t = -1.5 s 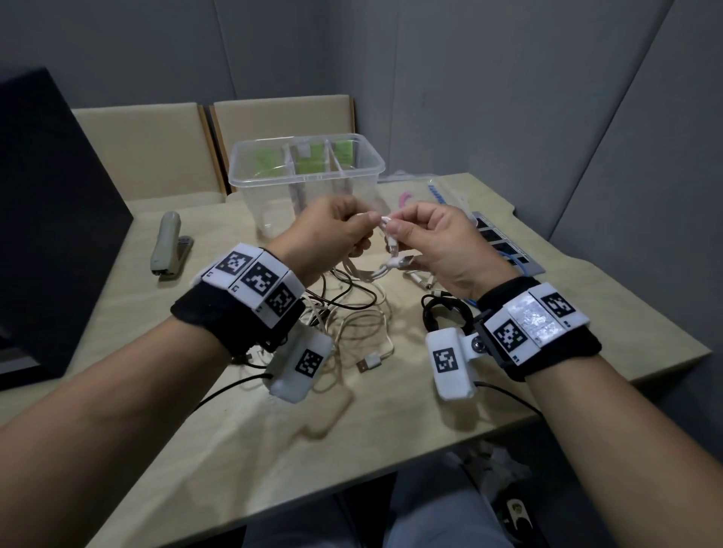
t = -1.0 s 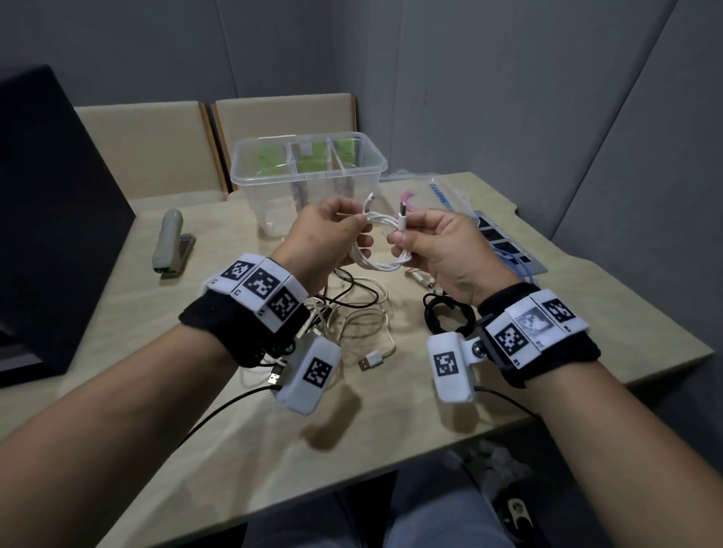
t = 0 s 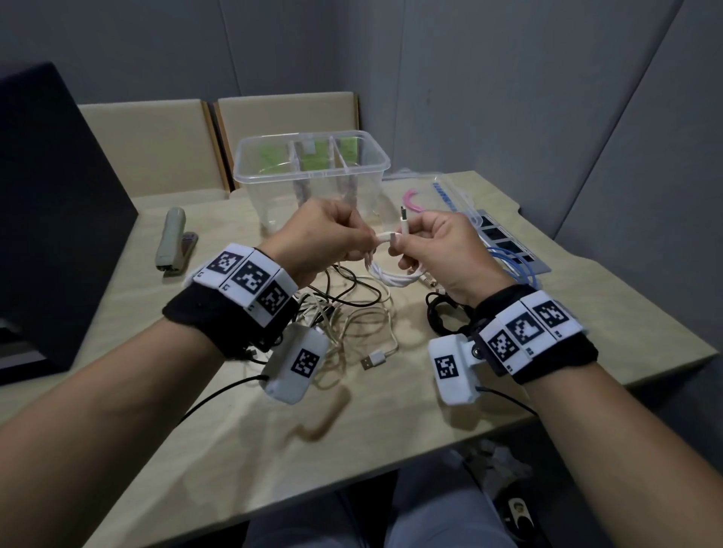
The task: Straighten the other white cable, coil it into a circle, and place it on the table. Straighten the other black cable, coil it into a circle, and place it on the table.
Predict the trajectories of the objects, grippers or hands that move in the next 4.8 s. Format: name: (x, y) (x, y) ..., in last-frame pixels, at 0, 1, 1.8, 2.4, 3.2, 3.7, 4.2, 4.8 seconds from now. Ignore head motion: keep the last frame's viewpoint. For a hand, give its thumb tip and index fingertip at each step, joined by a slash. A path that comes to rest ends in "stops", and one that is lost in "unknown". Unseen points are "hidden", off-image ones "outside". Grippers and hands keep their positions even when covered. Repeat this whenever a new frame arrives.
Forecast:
white USB cable: (392, 260) (392, 268) (384, 262) (392, 249) (389, 263) (398, 263) (378, 274) (369, 272)
thick black USB cable: (345, 292) (345, 292) (345, 292) (345, 292) (345, 292) (352, 291) (303, 265) (284, 228)
left hand: (376, 245)/(367, 243) (386, 260)/(383, 255) (376, 248)/(366, 245) (376, 226)/(393, 228) (381, 226)/(387, 239) (343, 312)/(345, 309) (287, 206)/(296, 217) (239, 122)/(252, 129)
right hand: (391, 241)/(391, 237) (384, 240)/(379, 237) (385, 241)/(376, 239) (393, 233)/(399, 226) (401, 255)/(402, 248) (418, 264)/(419, 258) (397, 265)/(400, 264) (317, 217)/(304, 217)

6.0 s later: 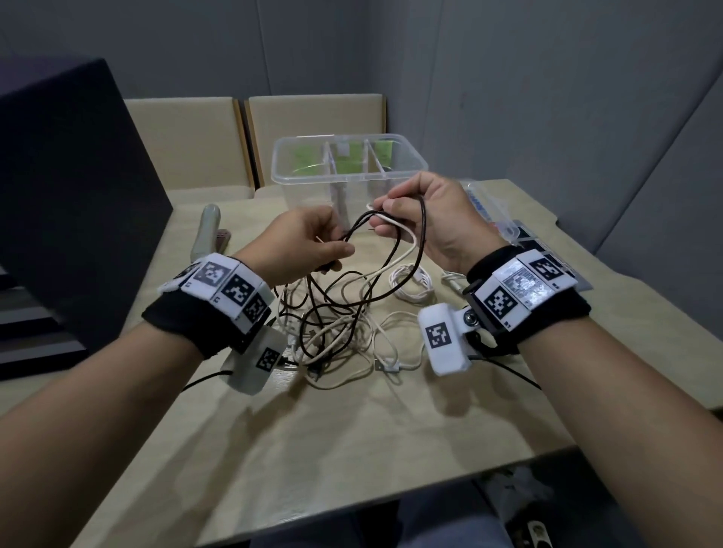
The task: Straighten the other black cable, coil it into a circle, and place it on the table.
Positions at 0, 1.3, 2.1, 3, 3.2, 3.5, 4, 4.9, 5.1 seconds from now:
thick black USB cable: (356, 269) (358, 274) (370, 244) (366, 252) (361, 246) (385, 235) (351, 259) (366, 259) (358, 256)
beige USB cable: (350, 316) (356, 336) stops
left hand: (353, 249)/(340, 245) (356, 238)/(337, 280) (321, 159)/(324, 187) (351, 190)/(347, 200) (335, 150)/(331, 156) (352, 282)/(370, 278) (334, 215)/(338, 221) (340, 258)/(338, 270) (334, 202)/(329, 204)
right hand: (386, 205)/(393, 197) (404, 189)/(389, 187) (404, 194)/(398, 197) (412, 239)/(387, 232) (379, 210)/(373, 249) (438, 160)/(421, 182) (381, 224)/(373, 241) (396, 199)/(379, 213) (380, 222)/(376, 245)

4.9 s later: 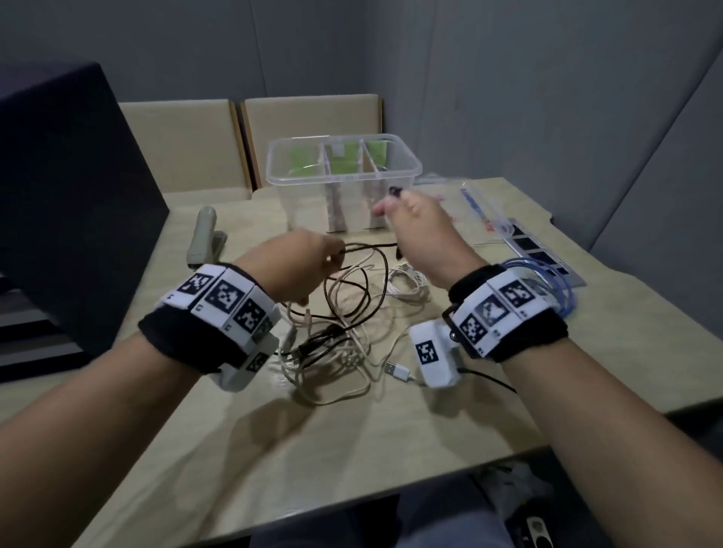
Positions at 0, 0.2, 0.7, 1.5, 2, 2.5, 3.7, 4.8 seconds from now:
thick black USB cable: (359, 258) (351, 255) (385, 211) (358, 222) (420, 196) (365, 206) (374, 191) (418, 186)
left hand: (334, 258)/(333, 270) (327, 201)/(323, 204) (337, 239)/(330, 238) (344, 182)/(337, 178) (358, 293)/(344, 295) (342, 170)/(340, 180) (363, 168)/(363, 169) (370, 179)/(378, 204)
right hand: (388, 198)/(372, 213) (373, 221)/(370, 244) (427, 158)/(425, 191) (367, 210)/(379, 252) (460, 134)/(438, 156) (377, 210)/(376, 243) (373, 192)/(373, 231) (441, 174)/(432, 180)

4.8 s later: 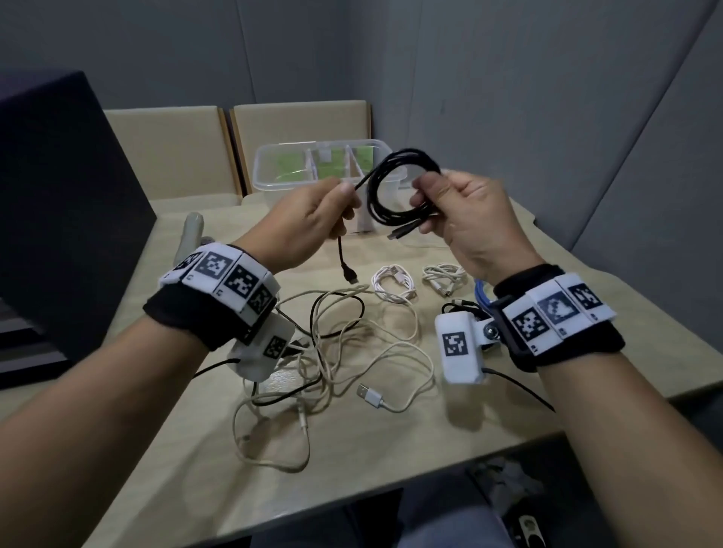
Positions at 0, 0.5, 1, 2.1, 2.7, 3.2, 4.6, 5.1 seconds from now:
thick black USB cable: (399, 190) (395, 198) (386, 202) (431, 195) (399, 199) (399, 200) (400, 204) (394, 214)
left hand: (351, 184)/(360, 207) (328, 191)/(337, 203) (378, 192)/(393, 213) (366, 281)/(361, 276) (350, 208)/(350, 210) (395, 227)/(402, 221) (337, 238)/(337, 254) (346, 215)/(367, 221)
right hand: (420, 178)/(411, 184) (420, 192)/(409, 203) (403, 202)/(394, 214) (446, 178)/(439, 185) (417, 188)/(409, 196) (415, 187)/(409, 195) (419, 191)/(413, 198) (410, 203)/(402, 213)

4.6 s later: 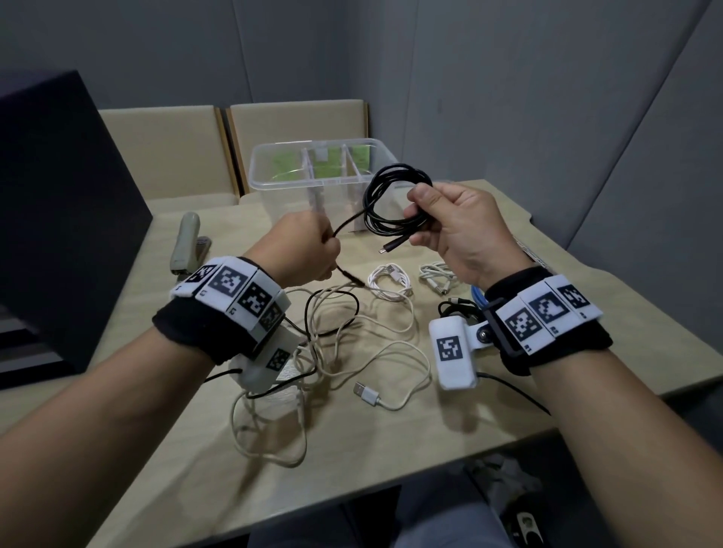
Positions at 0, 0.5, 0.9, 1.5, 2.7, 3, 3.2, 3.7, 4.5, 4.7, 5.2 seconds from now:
thick black USB cable: (395, 202) (389, 212) (393, 200) (376, 221) (395, 236) (383, 230) (375, 230) (383, 238) (382, 246) (380, 249) (380, 261)
left hand: (333, 237)/(333, 253) (341, 213)/(362, 219) (358, 222)/(372, 230) (360, 195)/(366, 226) (382, 208)/(383, 234) (372, 197)/(382, 217) (368, 197)/(369, 224) (369, 222)/(380, 228) (379, 222)/(370, 217) (374, 227)/(364, 224) (358, 232)/(353, 235)
right hand: (414, 189)/(408, 197) (405, 201)/(397, 212) (413, 185)/(405, 194) (397, 203)/(405, 191) (410, 205)/(425, 205) (408, 199)/(394, 212) (388, 224)/(398, 203) (396, 224)/(415, 199) (390, 223)/(398, 211) (388, 228)/(384, 220) (385, 254)/(380, 241)

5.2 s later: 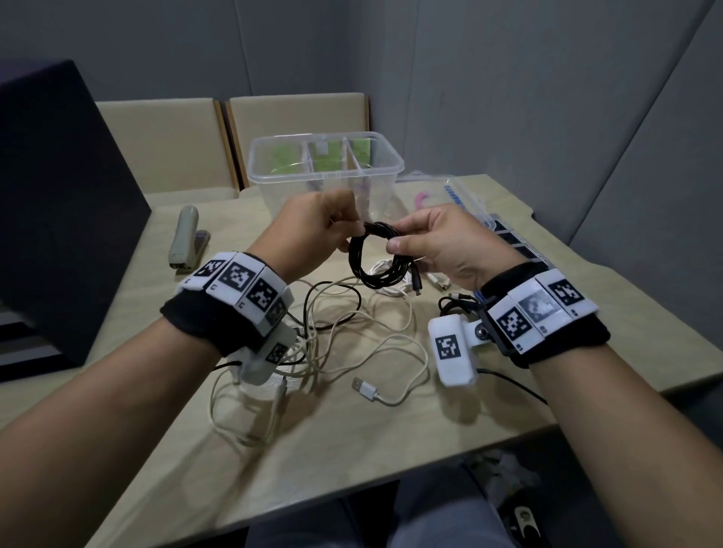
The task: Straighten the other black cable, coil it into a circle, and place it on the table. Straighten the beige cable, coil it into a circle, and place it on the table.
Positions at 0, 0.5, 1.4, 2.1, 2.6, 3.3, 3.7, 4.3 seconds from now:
thick black USB cable: (381, 255) (370, 254) (330, 273) (334, 261) stops
beige USB cable: (330, 356) (319, 353) (256, 260) (271, 217) (311, 169) (349, 248) (356, 261) (344, 195)
thin black cable: (331, 312) (319, 321) (257, 235) (244, 235) (264, 258) stops
left hand: (358, 226)/(353, 229) (317, 295)/(314, 290) (249, 145)/(255, 170) (220, 171)/(207, 181) (280, 154)/(294, 181) (333, 243)/(325, 267) (323, 300)/(324, 314) (338, 190)/(346, 199)
right hand: (385, 249)/(380, 235) (383, 246)/(382, 238) (308, 263)/(313, 233) (344, 212)/(346, 229) (394, 144)/(406, 177) (402, 179)/(394, 176) (408, 197)/(408, 174) (364, 184)/(364, 226)

